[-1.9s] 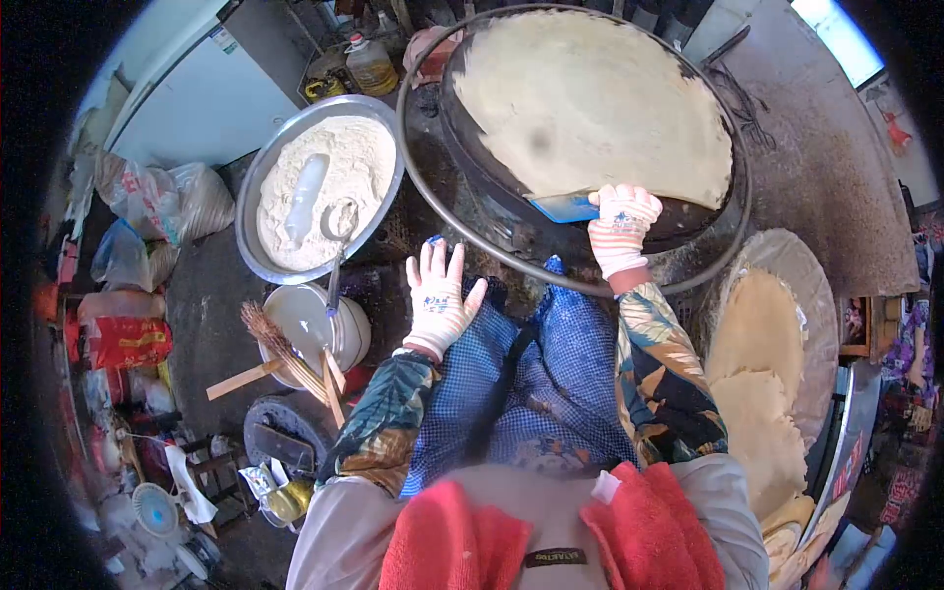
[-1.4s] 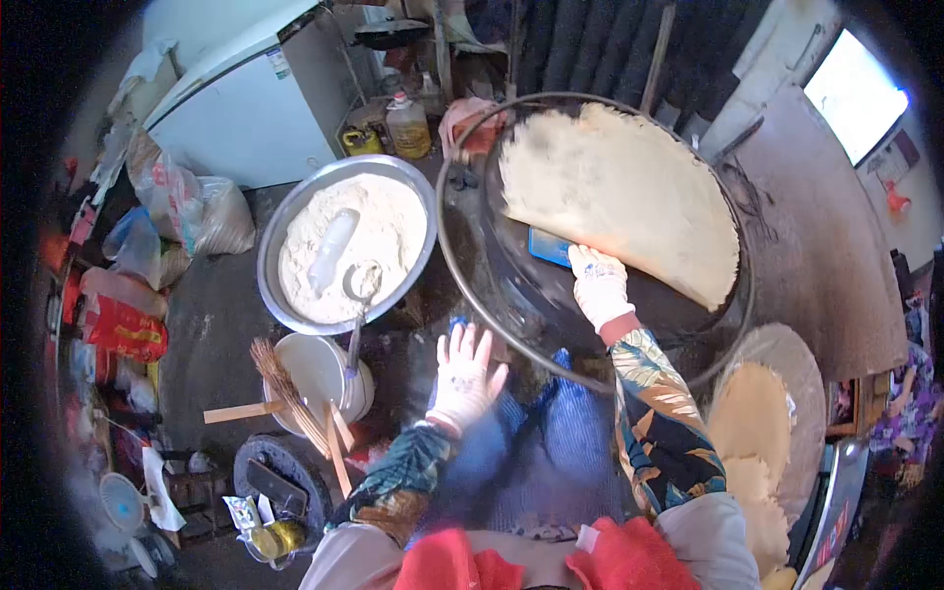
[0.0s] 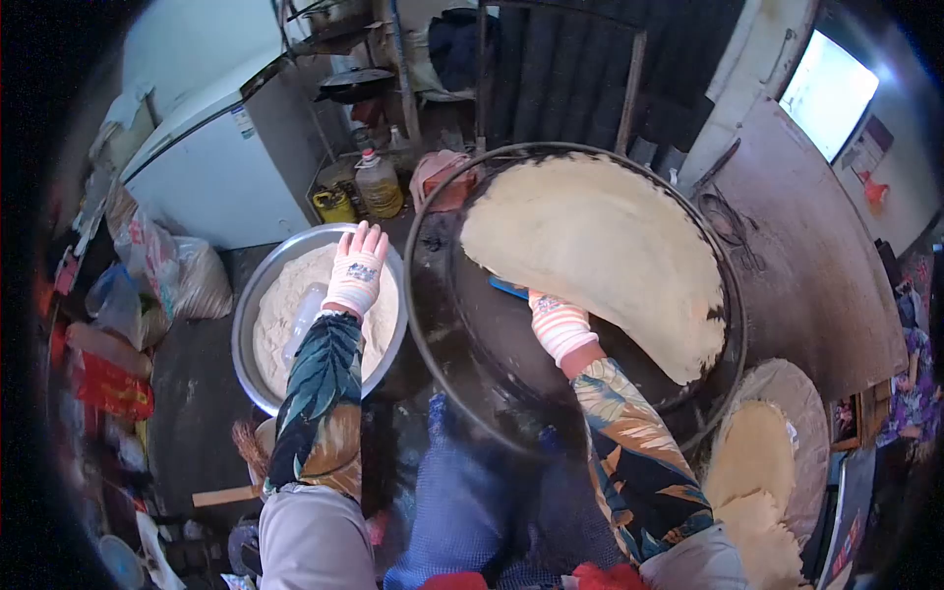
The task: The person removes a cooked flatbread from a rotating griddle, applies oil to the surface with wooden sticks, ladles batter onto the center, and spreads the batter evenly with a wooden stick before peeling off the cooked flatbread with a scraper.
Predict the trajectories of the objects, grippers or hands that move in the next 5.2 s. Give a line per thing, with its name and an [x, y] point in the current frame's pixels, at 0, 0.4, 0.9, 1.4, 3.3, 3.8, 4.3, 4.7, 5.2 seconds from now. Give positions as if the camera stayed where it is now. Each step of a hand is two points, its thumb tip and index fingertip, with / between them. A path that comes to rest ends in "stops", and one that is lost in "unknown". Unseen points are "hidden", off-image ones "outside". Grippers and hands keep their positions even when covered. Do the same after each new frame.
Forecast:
large thin cooked flatbread: [605, 251] [615, 250] [626, 271] [628, 247] [623, 286] stops
blue scraper: [510, 286] [521, 285] [533, 280] hidden outside stops
left hand: [369, 263]/[382, 236] [492, 421]/[483, 425] [481, 510]/[472, 478] [477, 503]/[469, 472] unknown
right hand: [536, 292]/[539, 273] [546, 296]/[547, 281] [555, 294]/[558, 278] [605, 281]/[608, 271] unknown

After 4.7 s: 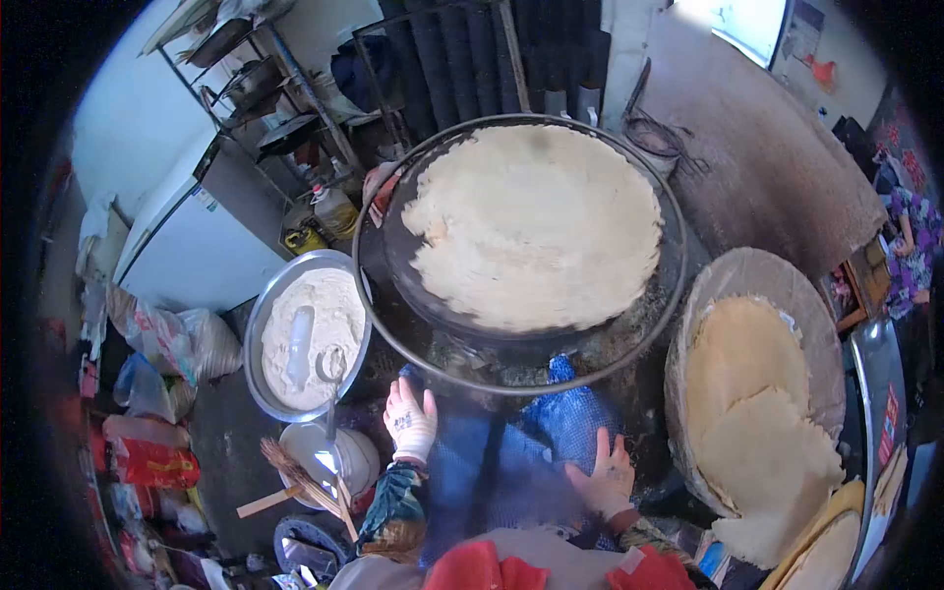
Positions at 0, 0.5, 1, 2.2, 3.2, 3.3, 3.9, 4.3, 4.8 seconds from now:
large thin cooked flatbread: [534, 226] [534, 226] [511, 219] [764, 459] [554, 511] stops
left hand: [429, 395]/[400, 377] [394, 302]/[365, 275] [450, 242]/[433, 211] [585, 433]/[598, 400] [385, 341]/[377, 316] [430, 376]/[421, 366] [624, 498]/[610, 496] [435, 508]/[437, 502] [347, 558]/[325, 542]
right hand: [571, 469]/[607, 429] [570, 471]/[606, 432] [585, 458]/[614, 422] [807, 523]/[803, 519] [590, 512]/[610, 488] [595, 510]/[613, 484] [595, 515]/[609, 487] [530, 507]/[539, 488] [363, 500]/[360, 485]

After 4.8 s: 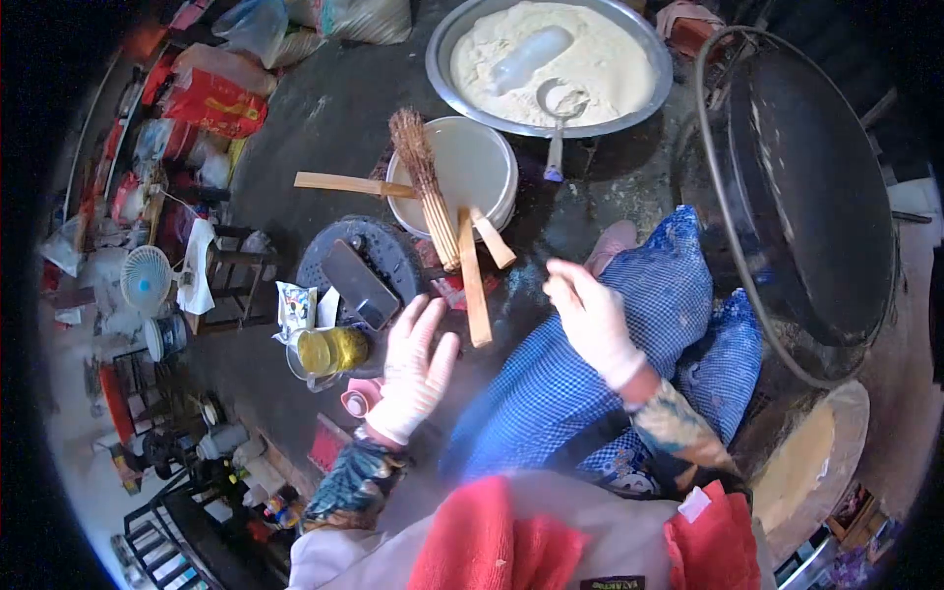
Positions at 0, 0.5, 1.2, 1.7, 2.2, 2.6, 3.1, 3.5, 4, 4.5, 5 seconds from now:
long curved wooden spreader stick: [491, 237] [566, 230] [525, 135] [561, 208] [527, 138] [687, 175] [840, 397] [813, 295] [818, 293] [830, 311] [857, 308]
flat wooden stick: [474, 283] [472, 256] [514, 268] stops
brown straw brush: [425, 184] [425, 184] [443, 158] [484, 157] [437, 165] [417, 147] [421, 156] stops
metal ladle with blue handle: [558, 128] [558, 128] [558, 128] [558, 128] [558, 128] [558, 128] [558, 128] [594, 104] [598, 91] hidden hidden
left hand: [453, 342]/[440, 303] [486, 309]/[502, 296] [469, 238]/[431, 191] [469, 231]/[473, 183] [472, 251]/[434, 210] [441, 201]/[414, 163] [579, 136]/[581, 135] [601, 126]/[602, 131] [581, 124]/[574, 104] [617, 135]/[610, 140] [810, 241]/[806, 235]
right hand: [550, 285]/[555, 261] [640, 286]/[627, 256] [601, 215]/[611, 222] [621, 278]/[640, 276] [617, 231]/[623, 234] [696, 334]/[709, 329] [776, 428]/[768, 427] [731, 384]/[723, 384] [740, 380]/[725, 383] [739, 391]/[731, 392] [741, 421]/[734, 418]

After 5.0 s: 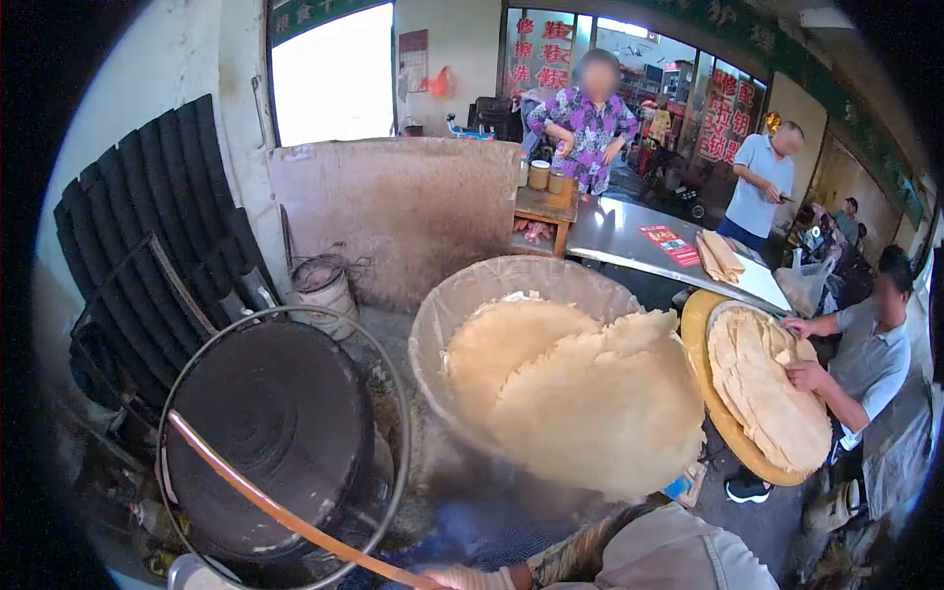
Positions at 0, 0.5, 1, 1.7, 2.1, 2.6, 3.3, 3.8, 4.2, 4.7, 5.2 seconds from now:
long curved wooden spreader stick: [288, 516] [379, 510] [355, 478] [310, 407] [325, 374] [324, 389] [309, 473] [300, 489] [313, 463] [329, 449] [326, 441]
metal ladle with blue handle: hidden hidden outside [239, 562] [299, 470] [261, 473] outside outside outside stops
left hand: [290, 485]/[286, 496] [304, 503]/[301, 509] outside outside [293, 539]/[288, 505] [299, 539]/[273, 517] outside outside [354, 583]/[335, 578] [379, 570]/[348, 557] [380, 568]/[342, 562]
right hand: outside [471, 576]/[473, 584] [423, 555]/[427, 561] [371, 482]/[383, 479] [380, 449]/[390, 456] [372, 467]/[379, 459] [385, 492]/[400, 486] [375, 501]/[393, 500] [381, 492]/[398, 489] [401, 464]/[413, 460] [399, 451]/[414, 444]

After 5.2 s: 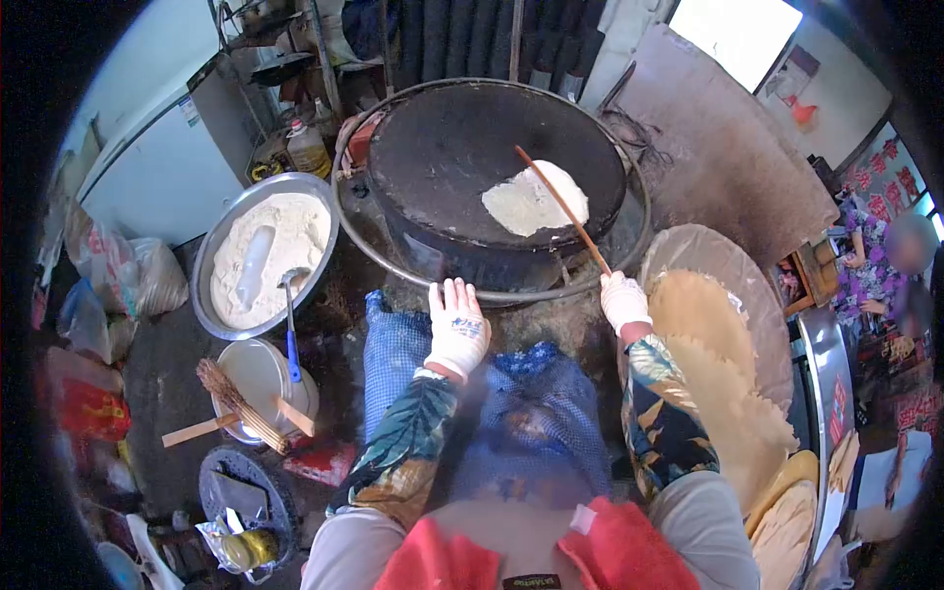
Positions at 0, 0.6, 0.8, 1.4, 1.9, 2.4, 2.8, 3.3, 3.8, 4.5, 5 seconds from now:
long curved wooden spreader stick: [563, 209] [567, 201] [536, 217] [545, 214] [549, 200] [563, 201] [521, 218] [558, 195] stops
left hand: [482, 321]/[466, 284] [444, 302]/[427, 274] [431, 296]/[413, 269] [468, 304]/[453, 273] [459, 309]/[443, 278] [413, 291]/[398, 263] [461, 312]/[445, 280] [420, 293]/[408, 269] [476, 316]/[462, 284] [431, 298]/[419, 272] [460, 312]/[456, 282]
right hand: [603, 274]/[614, 283] [601, 265]/[611, 277] [590, 282]/[604, 292] [590, 284]/[600, 291] [591, 265]/[600, 274] [599, 267]/[608, 276] [581, 283]/[594, 289] [593, 258]/[603, 267] stops

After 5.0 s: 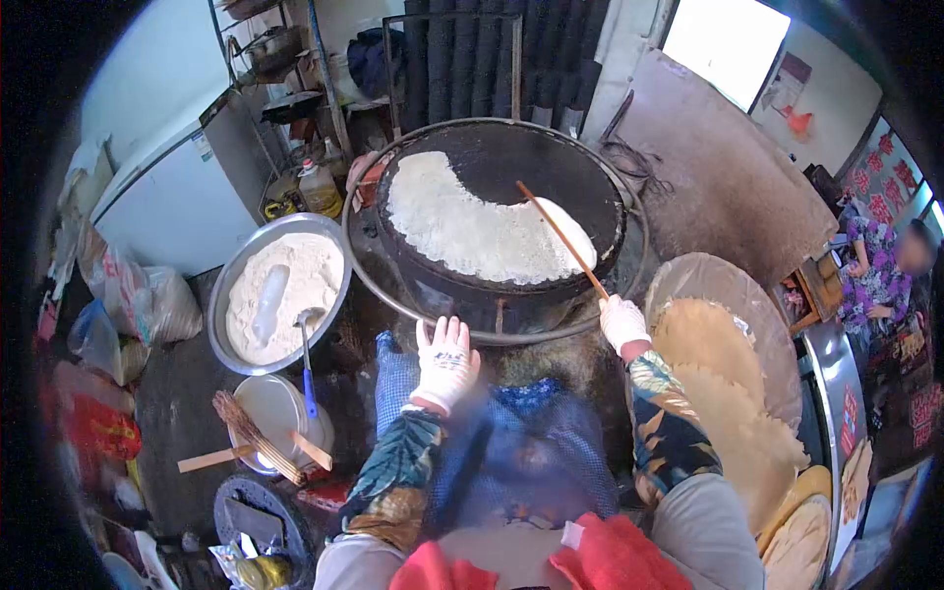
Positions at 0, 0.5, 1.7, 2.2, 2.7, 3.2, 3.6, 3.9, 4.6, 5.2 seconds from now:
round black rotating griddle with ring rail: [500, 211] [495, 211] [526, 211] [517, 204] [508, 206] [517, 204] [518, 208] [512, 207] [506, 204] [493, 206]
long curved wooden spreader stick: [562, 239] [554, 248] [583, 274] [550, 249] [571, 242] [573, 241] [567, 235] [564, 235] [537, 252] [530, 258]
left hand: [469, 354]/[465, 325] [440, 338]/[430, 315] [451, 349]/[441, 320] [424, 340]/[413, 312] [475, 360]/[464, 328] [446, 348]/[429, 319] [428, 334]/[421, 312] [478, 359]/[463, 327] [437, 336]/[427, 312] [450, 335]/[438, 313]
right hand: [601, 299]/[611, 308] [598, 308]/[610, 316] [599, 313]/[601, 320] [593, 306]/[597, 311] [597, 300]/[603, 308] [601, 304]/[603, 311] [598, 305]/[601, 310] [594, 302]/[602, 310] [588, 314]/[600, 321] [585, 327]/[598, 331]

